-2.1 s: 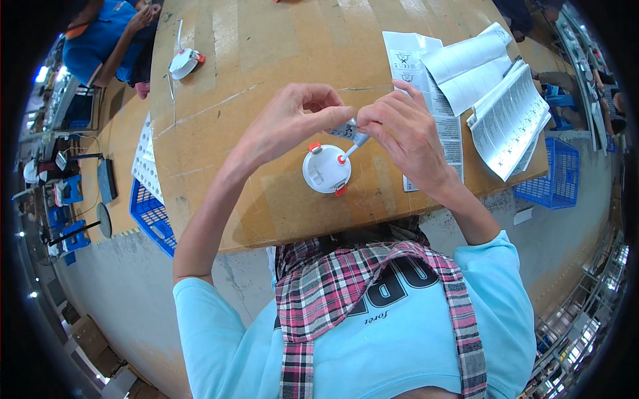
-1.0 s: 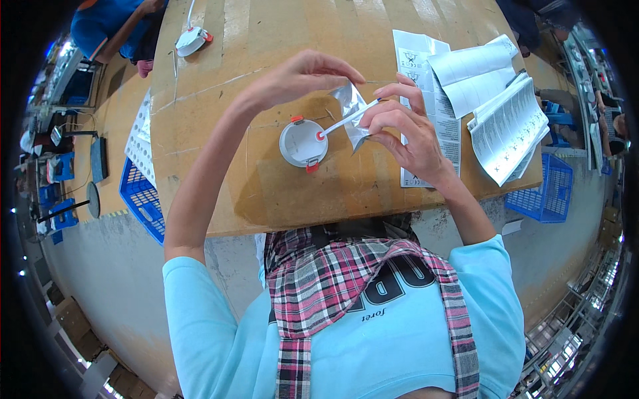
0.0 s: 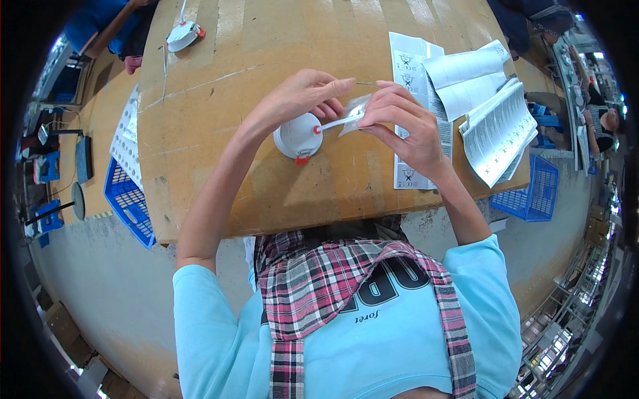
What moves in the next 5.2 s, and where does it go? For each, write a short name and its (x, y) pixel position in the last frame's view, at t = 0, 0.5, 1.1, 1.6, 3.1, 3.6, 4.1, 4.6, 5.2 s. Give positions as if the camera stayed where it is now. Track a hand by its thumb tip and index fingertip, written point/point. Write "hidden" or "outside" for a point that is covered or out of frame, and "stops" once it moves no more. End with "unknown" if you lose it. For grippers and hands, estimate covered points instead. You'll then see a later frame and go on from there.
white round downlight with cable: (298, 136) (300, 140) (303, 141) (303, 141) (302, 141) (301, 140) (301, 143) (303, 147) (302, 150)
silver printed label: (354, 113) (355, 101) (357, 99) (358, 100) (358, 100) (356, 100) (352, 104) (353, 105) (358, 110)
left hand: (351, 83)/(342, 90) (345, 88)/(344, 85) (345, 83)/(350, 85) (343, 82)/(349, 84) (344, 104)/(353, 90) (334, 95)/(346, 87) (346, 99)/(359, 87) (343, 92)/(347, 91) (348, 95)/(356, 88)
right hand: (362, 132)/(363, 125) (370, 119)/(368, 105) (366, 99)/(371, 76) (368, 97)/(374, 72) (367, 97)/(372, 73) (363, 99)/(370, 73) (360, 103)/(371, 63) (360, 117)/(370, 81) (364, 124)/(367, 106)

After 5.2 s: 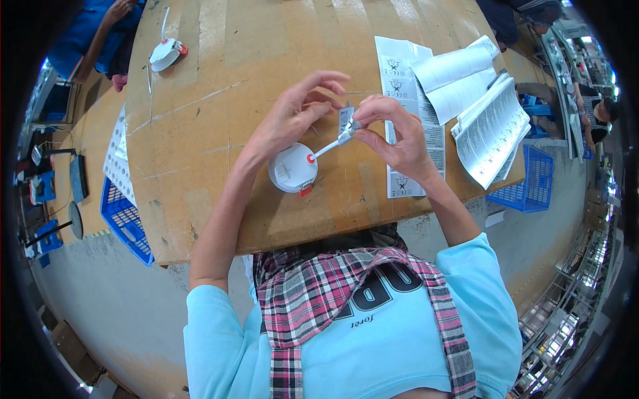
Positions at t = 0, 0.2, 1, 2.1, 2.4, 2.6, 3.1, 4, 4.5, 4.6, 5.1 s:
white round downlight with cable: (293, 168) (292, 167) (294, 156) (296, 152) (298, 154) (299, 155) stops
silver printed label: (346, 124) (345, 124) (339, 109) (353, 113) stops
left hand: (336, 107)/(344, 99) (334, 113)/(353, 98) (317, 94)/(329, 83) (342, 110)/(339, 108) (344, 108)/(343, 106) (342, 107)/(344, 104) (342, 105)/(346, 102) (344, 108)/(348, 105) (342, 107)/(347, 104) (341, 107)/(346, 104) (343, 99)/(346, 104)
right hand: (354, 137)/(355, 119) (355, 133)/(356, 114) (356, 134)/(358, 119) (368, 130)/(370, 111) (366, 114)/(370, 96) (364, 111)/(366, 96) (364, 111)/(364, 99) (365, 113)/(356, 104) stops

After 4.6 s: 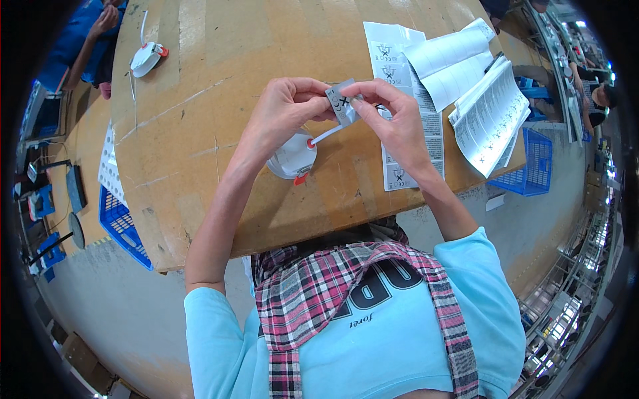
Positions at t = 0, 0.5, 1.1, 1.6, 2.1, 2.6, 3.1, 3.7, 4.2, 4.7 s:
white round downlight with cable: (292, 155) (293, 154) (292, 154) (296, 151) (296, 149) (298, 150) (301, 144) (300, 146) (313, 143) (334, 139)
silver printed label: (342, 103) (344, 101) (338, 103) (333, 99) (324, 103) (316, 99) (317, 90) (310, 93) (317, 90) (323, 90)
left hand: (332, 99)/(337, 95) (332, 90)/(337, 95) (340, 89)/(334, 89) (324, 85)/(325, 84) (308, 83)/(310, 81) (303, 80)/(306, 78) (297, 71)/(301, 71) (285, 72)/(290, 69) (287, 75)/(292, 70) (310, 81)/(307, 78)
right hand: (357, 104)/(348, 95) (357, 103)/(349, 91) (348, 104)/(355, 73) (341, 107)/(349, 76) (326, 122)/(322, 89) (321, 113)/(316, 87) (355, 62)/(363, 30) (344, 74)/(329, 81) (351, 69)/(337, 80) (334, 75)/(324, 78)

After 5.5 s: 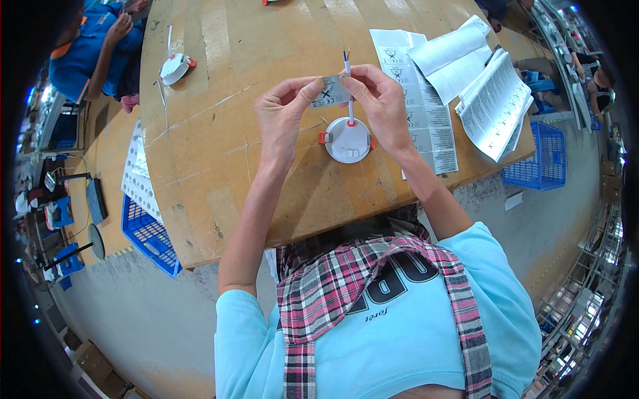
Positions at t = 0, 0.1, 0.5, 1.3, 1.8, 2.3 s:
white round downlight with cable: (347, 140) (351, 139) (351, 137) (331, 138) (307, 132) (222, 141)
silver printed label: (330, 91) (335, 88) (335, 87) (314, 85) (289, 77) (216, 90)
left hand: (320, 83)/(318, 79) (324, 88)/(325, 84) (325, 94)/(331, 100) (311, 88)/(314, 89) (274, 76)/(277, 74) (201, 57)/(175, 55)
right hand: (346, 79)/(342, 77) (348, 80)/(343, 77) (350, 85)/(347, 84) (327, 87)/(327, 87) (302, 86)/(303, 86) (270, 115)/(271, 91)

